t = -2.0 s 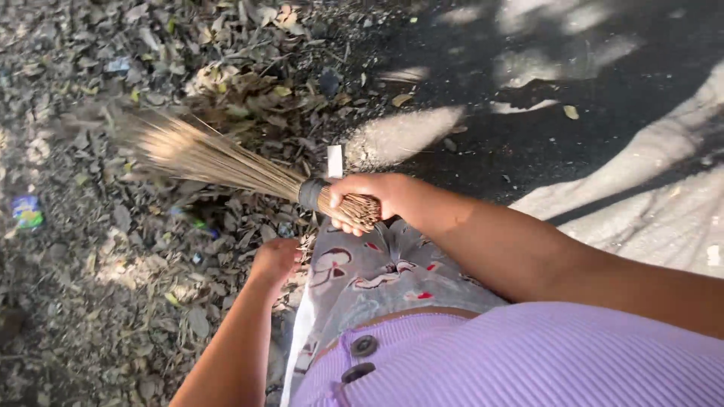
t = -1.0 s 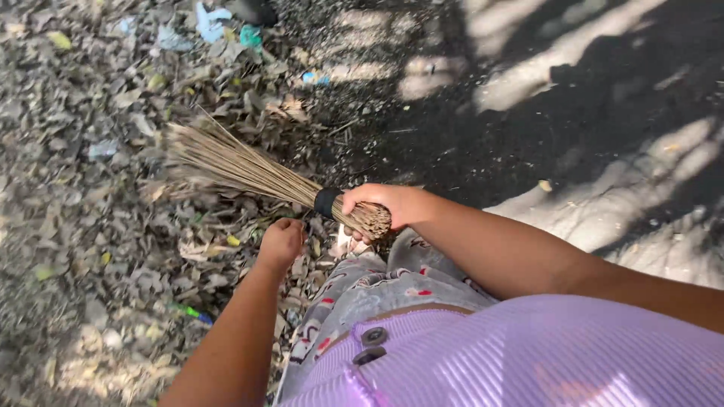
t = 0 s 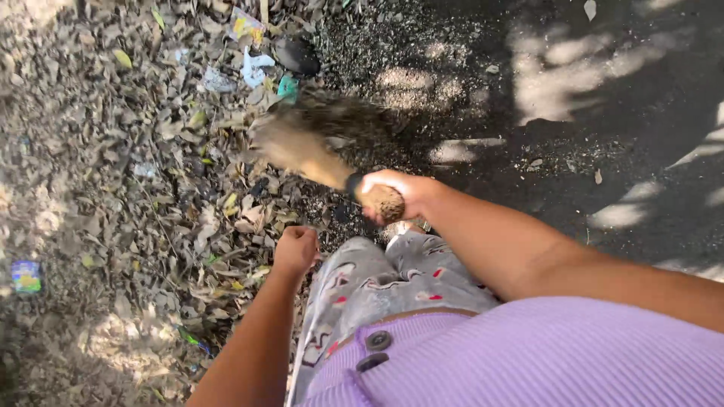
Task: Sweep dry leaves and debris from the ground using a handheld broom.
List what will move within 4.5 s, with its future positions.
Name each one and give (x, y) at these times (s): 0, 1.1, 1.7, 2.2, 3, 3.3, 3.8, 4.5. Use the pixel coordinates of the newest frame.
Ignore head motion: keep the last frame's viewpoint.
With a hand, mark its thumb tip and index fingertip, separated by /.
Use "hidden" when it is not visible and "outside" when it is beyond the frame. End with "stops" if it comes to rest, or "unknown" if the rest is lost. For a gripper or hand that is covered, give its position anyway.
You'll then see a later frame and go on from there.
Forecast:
stick broom with black band: (326, 170) outside outside outside outside outside outside outside
crumpled white plastic bag: hidden outside outside outside outside outside (222, 3) (222, 3)
left hand: (311, 232)/(311, 238) (238, 45)/(246, 55) outside outside outside outside outside outside
right hand: (364, 188)/(366, 198) outside outside outside outside outside outside outside

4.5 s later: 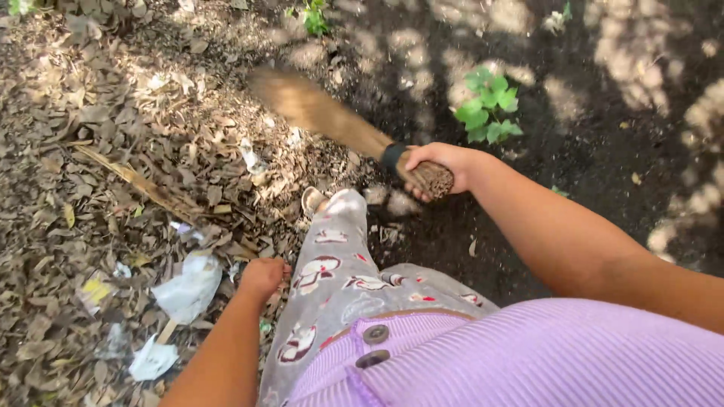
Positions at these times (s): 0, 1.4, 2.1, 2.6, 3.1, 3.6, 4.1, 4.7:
stick broom with black band: (353, 131) (233, 47) outside outside outside outside outside outside
left hand: (281, 260)/(288, 274) (188, 150)/(210, 165) (166, 50)/(179, 63) (113, 83)/(109, 91) outside outside outside outside
right hand: (406, 166)/(397, 163) (261, 50)/(266, 64) outside outside outside outside outside outside

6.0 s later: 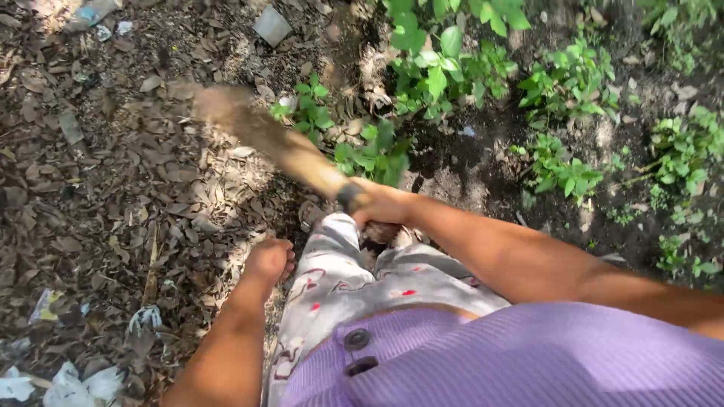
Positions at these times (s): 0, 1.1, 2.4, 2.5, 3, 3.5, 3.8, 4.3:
stick broom with black band: (296, 156) (261, 99) (302, 16) (252, 14) outside outside outside outside
clear plastic cup: (271, 26) (271, 26) (271, 26) outside outside outside outside (178, 21)
left hand: (284, 243)/(289, 245) (202, 228)/(208, 229) (257, 104)/(265, 116) (258, 111)/(264, 120) (208, 71)/(215, 78) (204, 125)/(207, 129) (207, 48)/(216, 53) outside
right hand: (355, 224)/(345, 190) (287, 143)/(296, 137) (337, 31)/(342, 41) (325, 26)/(330, 43) outside outside outside outside

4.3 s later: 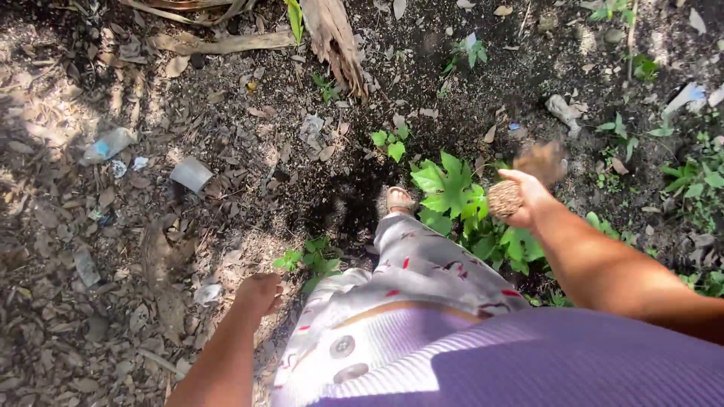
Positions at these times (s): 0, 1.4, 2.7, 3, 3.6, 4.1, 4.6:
stick broom with black band: (525, 179) (653, 118) (367, 139) (189, 173) (188, 198) (199, 187) (169, 250)
clear plastic cup: (190, 174) (190, 174) (190, 174) (190, 174) (190, 174) outside hidden
left hand: (277, 275)/(281, 280) (393, 157)/(392, 166) (302, 225)/(307, 229) (264, 233)/(271, 229) (235, 301)/(243, 301) (239, 285)/(250, 287) (240, 300)/(247, 306)
right hand: (500, 170)/(498, 179) (645, 136)/(640, 130) (382, 150)/(389, 159) (277, 169)/(258, 161) (211, 205)/(219, 206) (256, 187)/(251, 183) (193, 250)/(204, 251)

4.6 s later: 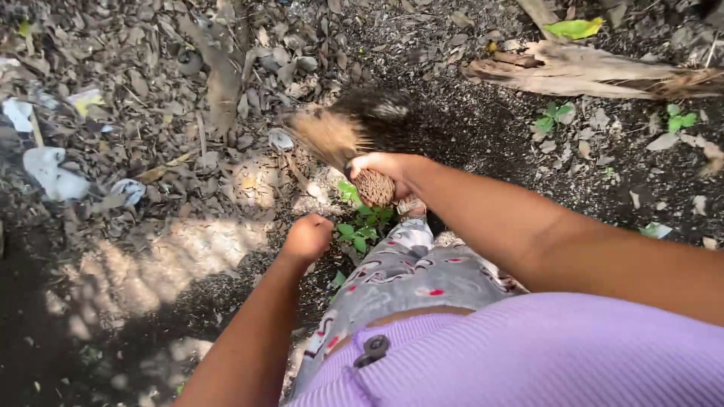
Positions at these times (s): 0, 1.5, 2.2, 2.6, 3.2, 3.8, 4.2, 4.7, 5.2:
stick broom with black band: (342, 153) outside outside outside outside outside outside outside outside
broad piece of dry bark: (577, 72) outside (284, 28) stops
left hand: (328, 226)/(327, 236) (594, 95)/(584, 103) (525, 59)/(521, 70) outside/(468, 3) outside/(493, 8) outside outside outside outside
right hand: (357, 175)/(359, 181) outside outside outside outside outside outside outside outside

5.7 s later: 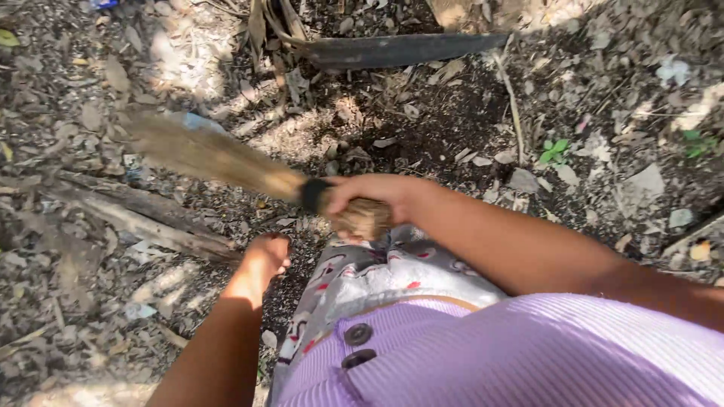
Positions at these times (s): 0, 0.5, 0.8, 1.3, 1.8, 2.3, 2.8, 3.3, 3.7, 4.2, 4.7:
stick broom with black band: (266, 179) (420, 179) (296, 181) (325, 161) (350, 80) (359, 85) (514, 81) (307, 108) (267, 115) (328, 100) (416, 60)
left hand: (286, 243)/(291, 248) (259, 234)/(264, 240) (262, 223)/(276, 232) (324, 144)/(340, 149) (337, 73)/(350, 89) (346, 81)/(358, 93) (346, 145)/(345, 156) (208, 211)/(217, 216) (230, 191)/(230, 197) (233, 197)/(238, 201) (279, 142)/(283, 147)
right hand: (334, 210)/(325, 211) (419, 183)/(419, 191) (326, 197)/(327, 211) (345, 151)/(349, 172) (333, 40)/(346, 52) (462, 84)/(432, 79) (506, 105)/(499, 120) (317, 122)/(321, 131) (329, 133)/(317, 118) (342, 111)/(344, 126) (423, 84)/(418, 92)

